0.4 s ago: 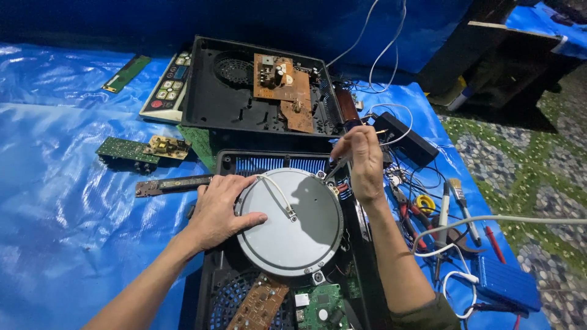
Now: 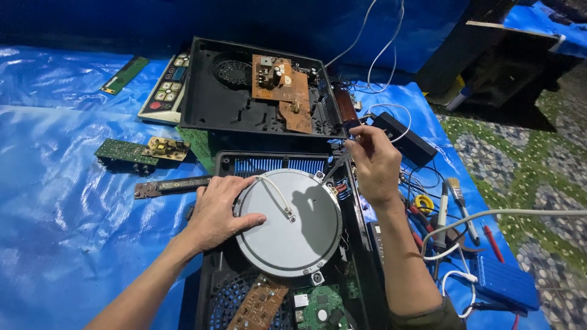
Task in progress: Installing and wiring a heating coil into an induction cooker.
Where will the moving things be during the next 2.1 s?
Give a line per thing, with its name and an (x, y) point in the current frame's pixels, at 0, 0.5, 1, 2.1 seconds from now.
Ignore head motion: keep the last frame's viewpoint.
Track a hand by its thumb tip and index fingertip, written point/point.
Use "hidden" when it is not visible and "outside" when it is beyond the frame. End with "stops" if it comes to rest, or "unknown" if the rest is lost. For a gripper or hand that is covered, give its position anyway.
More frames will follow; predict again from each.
right hand: (348, 141)/(349, 132) (342, 142)/(343, 137) (347, 142)/(343, 130) (332, 150)/(324, 145)

